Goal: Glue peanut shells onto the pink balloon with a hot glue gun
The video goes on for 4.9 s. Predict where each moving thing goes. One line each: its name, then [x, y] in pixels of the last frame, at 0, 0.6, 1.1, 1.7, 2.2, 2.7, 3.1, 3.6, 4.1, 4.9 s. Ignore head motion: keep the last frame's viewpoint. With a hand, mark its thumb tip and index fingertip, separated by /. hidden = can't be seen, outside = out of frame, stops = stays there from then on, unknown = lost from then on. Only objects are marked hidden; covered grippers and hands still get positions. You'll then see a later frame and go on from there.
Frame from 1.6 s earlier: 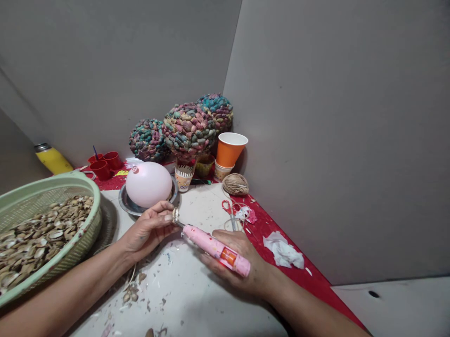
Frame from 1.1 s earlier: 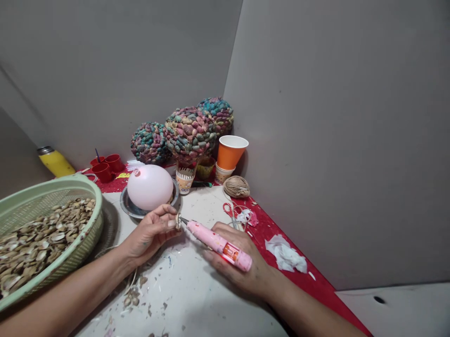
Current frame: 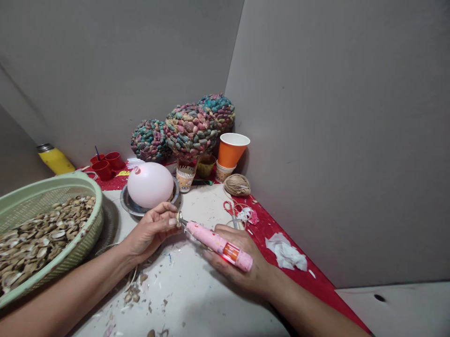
pink hot glue gun: [217, 244] [216, 249] [214, 250] [218, 227] [197, 250] stops
pink balloon with shells: [150, 184] [150, 184] [150, 184] [150, 184] [150, 184] [151, 190] [163, 176] [189, 188] [193, 197] [188, 209]
peanut shell: [179, 219] [177, 217] [175, 214] [178, 239] outside [194, 319] [147, 297] [56, 246] [127, 246] [125, 263]
left hand: [179, 221]/[176, 211] [179, 219]/[174, 210] [177, 216]/[172, 207] [178, 244]/[172, 227] unknown
right hand: [203, 249]/[221, 262] [202, 253]/[221, 266] [201, 254]/[218, 266] [218, 234]/[225, 230] [139, 205]/[142, 155] [136, 200]/[132, 160] [174, 159]/[171, 153] [212, 179]/[177, 181] [218, 188]/[177, 188] [222, 205]/[195, 191]

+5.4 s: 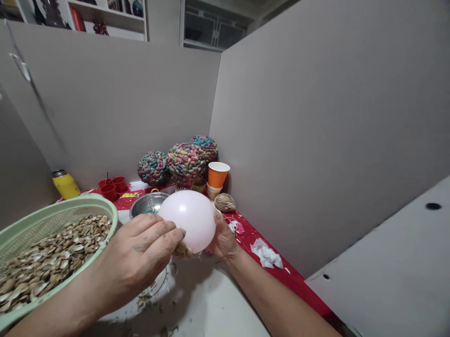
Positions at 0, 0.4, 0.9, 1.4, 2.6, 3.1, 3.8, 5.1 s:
pink balloon with shells: [188, 221] [187, 221] [188, 220] [187, 220] [152, 188] [175, 212] [171, 220] [173, 220]
metal bowl: [149, 208] [149, 208] [149, 208] [149, 208] hidden [170, 234] stops
left hand: [165, 244]/[184, 237] [171, 244]/[185, 242] [169, 246]/[187, 243] [167, 245]/[186, 235] [154, 199]/[116, 172] [178, 215]/[157, 187] [171, 229]/[162, 192] [169, 213]/[162, 194]

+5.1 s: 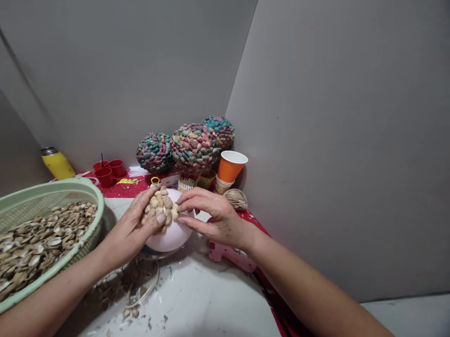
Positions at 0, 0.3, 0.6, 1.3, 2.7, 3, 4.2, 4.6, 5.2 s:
pink balloon with shells: [169, 220] [170, 220] [169, 220] [161, 217] [160, 217] [161, 218] [159, 217] [159, 216] [153, 216]
left hand: [163, 214]/[158, 187] [164, 214]/[158, 187] [165, 214]/[158, 187] [155, 206]/[154, 189] [156, 203]/[155, 188] [157, 204]/[155, 189] [158, 206]/[149, 188] [154, 203]/[148, 188] [149, 195]/[141, 176]
right hand: [181, 219]/[178, 218] [180, 219]/[179, 217] [179, 218]/[176, 215] [167, 217]/[165, 212] [170, 215]/[165, 210] [168, 215]/[162, 208] [169, 214]/[161, 213] [198, 192]/[193, 188] [259, 231]/[249, 227]

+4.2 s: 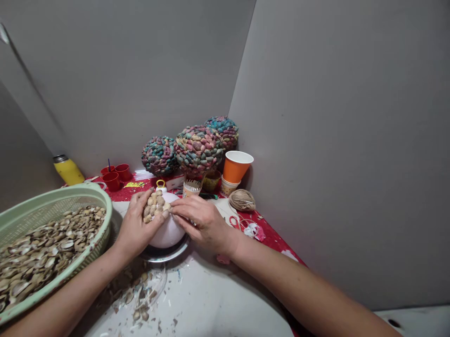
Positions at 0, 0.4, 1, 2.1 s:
pink hot glue gun: [224, 258] [224, 258] [224, 258] [301, 248]
pink balloon with shells: [166, 220] [166, 218] [160, 218] [142, 245]
left hand: [164, 209]/[155, 191] [160, 206]/[154, 191] [155, 198]/[147, 179] [35, 267]/[49, 221]
right hand: [175, 217]/[167, 216] [204, 194]/[199, 190] [268, 232]/[257, 228] [272, 238]/[262, 234]

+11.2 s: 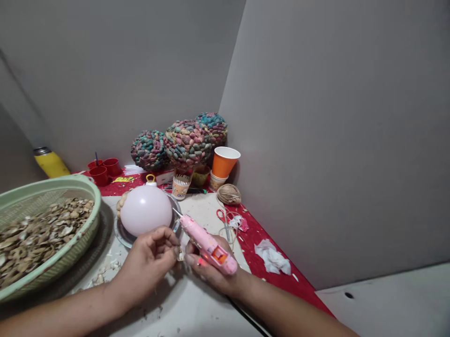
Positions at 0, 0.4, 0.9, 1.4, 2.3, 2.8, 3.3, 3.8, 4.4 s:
pink hot glue gun: [207, 243] [210, 235] [209, 236] [208, 237] [219, 228] [212, 251] [209, 257] [208, 256] [207, 253]
peanut shell: [181, 255] [188, 246] [188, 248] [187, 253] [179, 239] [168, 221] stops
left hand: [186, 253]/[177, 252] [189, 252]/[187, 241] [190, 255]/[187, 243] [187, 255]/[182, 238] [179, 240]/[168, 230] [167, 225]/[157, 216] [171, 226]/[157, 219] stops
right hand: [183, 260]/[194, 263] [190, 248]/[197, 256] [193, 251]/[197, 255] [194, 257]/[200, 260] [197, 236]/[197, 244] [194, 258]/[207, 264] [191, 266]/[206, 269] [190, 264]/[207, 270] [192, 260]/[206, 269]

